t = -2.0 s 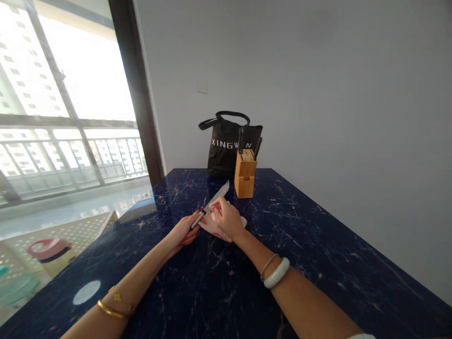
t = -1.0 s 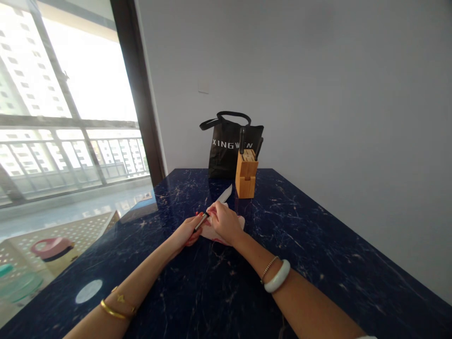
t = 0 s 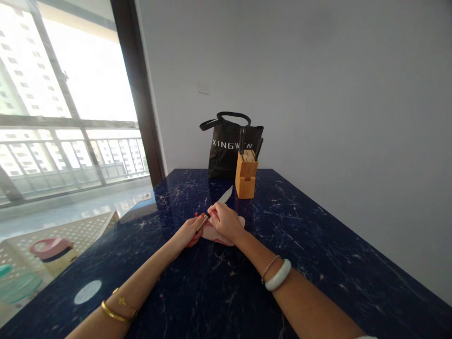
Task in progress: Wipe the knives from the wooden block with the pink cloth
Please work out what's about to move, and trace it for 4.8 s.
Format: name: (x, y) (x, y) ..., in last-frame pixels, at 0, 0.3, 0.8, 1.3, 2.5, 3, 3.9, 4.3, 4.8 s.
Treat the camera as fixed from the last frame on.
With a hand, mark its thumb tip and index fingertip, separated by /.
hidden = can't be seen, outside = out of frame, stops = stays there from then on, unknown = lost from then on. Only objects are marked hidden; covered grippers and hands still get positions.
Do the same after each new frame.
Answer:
large knife with black and silver handle: (217, 203) (215, 212) (204, 205) (212, 209) (212, 215) (215, 213) (213, 214) (218, 211) (209, 204)
pink cloth: (215, 234) (218, 232) (213, 232) (218, 228) (216, 234) (218, 233) (219, 229) (223, 228) (217, 229)
left hand: (206, 214)/(208, 226) (207, 214)/(211, 226) (195, 211)/(203, 218) (201, 214)/(207, 224) (207, 215)/(209, 228) (208, 217)/(211, 227) (204, 215)/(210, 226) (206, 215)/(210, 225) (206, 219)/(200, 217)
right hand: (214, 211)/(211, 212) (219, 208)/(218, 209) (215, 212)/(212, 212) (225, 203)/(222, 204) (218, 210)/(215, 212) (221, 206)/(219, 207) (229, 202)/(226, 201) (242, 198)/(238, 195) (223, 204)/(219, 195)

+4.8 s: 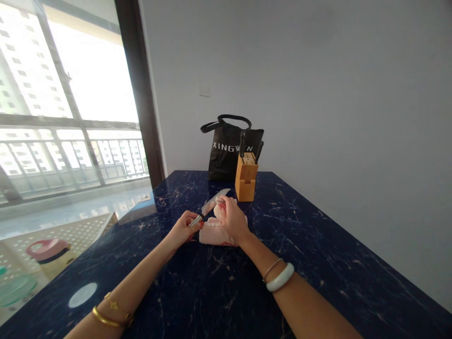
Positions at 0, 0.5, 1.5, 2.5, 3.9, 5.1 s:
pink cloth: (217, 233) (216, 234) (216, 235) (216, 235) (211, 240) (211, 240)
left hand: (206, 222)/(200, 219) (207, 224)/(208, 224) (205, 224)/(208, 220) stops
right hand: (223, 207)/(218, 198) (218, 208)/(215, 202) (219, 210)/(213, 207) (220, 209)/(216, 207) (212, 217)/(208, 217) (211, 219)/(208, 217)

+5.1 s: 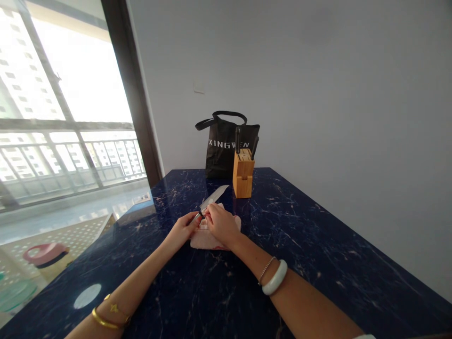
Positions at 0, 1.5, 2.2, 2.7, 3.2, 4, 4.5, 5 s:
large knife with black and silver handle: (208, 202) (210, 207) (210, 203) (212, 213) (209, 208) (194, 224) (209, 203) (208, 203)
pink cloth: (208, 237) (218, 233) (210, 239) (218, 234) (214, 237) (205, 243) stops
left hand: (203, 217)/(205, 215) (206, 219)/(210, 222) (204, 219)/(208, 216) (207, 225)/(210, 221) (197, 210)/(206, 228) (194, 210)/(202, 221) (191, 208)/(205, 213) (191, 211)/(202, 208)
right hand: (208, 217)/(205, 215) (226, 201)/(223, 200) (208, 215)/(206, 213) (230, 199)/(227, 199) (218, 208)/(216, 208) (203, 219)/(200, 218) (200, 221)/(197, 220) (196, 230)/(194, 228)

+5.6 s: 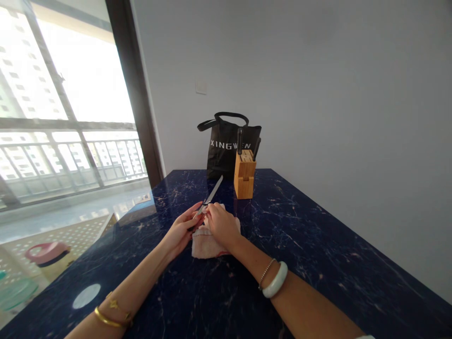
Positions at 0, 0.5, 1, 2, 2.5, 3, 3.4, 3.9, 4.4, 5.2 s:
large knife with black and silver handle: (208, 201) (209, 202) (213, 202) (212, 202) (208, 204) (195, 194) (219, 189) (267, 127) (271, 136) (250, 128)
left hand: (201, 217)/(201, 203) (205, 223)/(201, 204) (207, 225)/(206, 208) (204, 228)/(207, 209) (195, 209)/(200, 212) (185, 206)/(188, 206) (191, 208)/(183, 190) (200, 212)/(205, 226) (201, 213)/(209, 223) (203, 216)/(211, 221)
right hand: (209, 214)/(207, 213) (204, 220)/(201, 218) (209, 215)/(206, 212) (207, 216)/(204, 214) (198, 224)/(195, 222) (196, 215)/(194, 200) (200, 208)/(204, 206) (266, 118)/(269, 124) (274, 126)/(278, 135) (243, 121)/(249, 126)

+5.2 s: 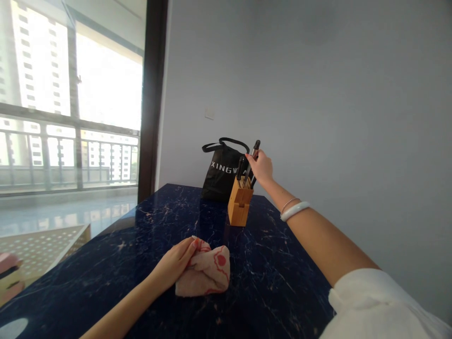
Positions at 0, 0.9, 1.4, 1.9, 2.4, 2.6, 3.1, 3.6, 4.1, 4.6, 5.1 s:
large knife with black and silver handle: (254, 160) (258, 168) (252, 181) stops
pink cloth: (205, 269) (205, 269) (205, 269) (205, 269) (205, 269) (205, 269) (216, 266) (237, 248) (252, 249) (238, 248) (232, 253)
small black-handled knife: hidden hidden (257, 178) (238, 191) (208, 213) (182, 234) (163, 224) (168, 226) (188, 237) (194, 243) (196, 244)
left hand: (197, 242)/(203, 249) (197, 243)/(204, 248) (198, 243)/(203, 249) (197, 242)/(203, 249) (186, 227)/(196, 241) (180, 223)/(190, 240) (171, 222)/(174, 227) (172, 224)/(179, 228) (189, 237)/(191, 246) (197, 257)/(193, 255) (199, 257)/(193, 260)
right hand: (248, 153)/(253, 158) (253, 163)/(257, 166) (259, 162)/(263, 168) unknown

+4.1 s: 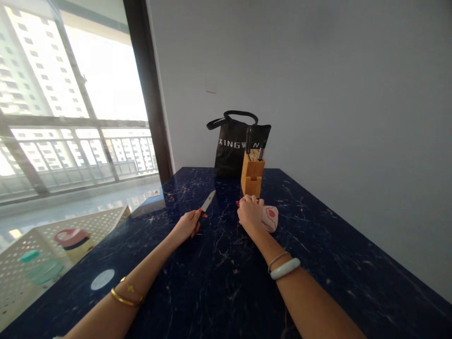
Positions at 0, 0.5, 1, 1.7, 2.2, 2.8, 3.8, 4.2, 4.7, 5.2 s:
pink cloth: (265, 217) (250, 215) (244, 220) (242, 220) (242, 219) (242, 220) (249, 219) (250, 219) (241, 220) (249, 219)
small black-handled knife: (203, 209) (210, 214) (211, 214) (210, 213) (209, 212) (210, 214) (213, 216) (210, 211) (210, 212) (213, 216)
left hand: (204, 209)/(207, 217) (213, 225)/(211, 224) (214, 224)/(211, 228) (208, 227)/(213, 223) (208, 226)/(210, 223) (208, 226)/(210, 224) (208, 229)/(213, 228) (207, 227)/(211, 223) (208, 226)/(210, 224) (209, 230)/(213, 228)
right hand: (242, 204)/(241, 205) (223, 206)/(222, 206) (213, 213)/(212, 213) (211, 215)/(210, 215) (212, 216)/(210, 218) (211, 215)/(209, 217) (232, 202)/(228, 203) (236, 199)/(232, 199) (211, 216)/(209, 217) (230, 204)/(227, 204)

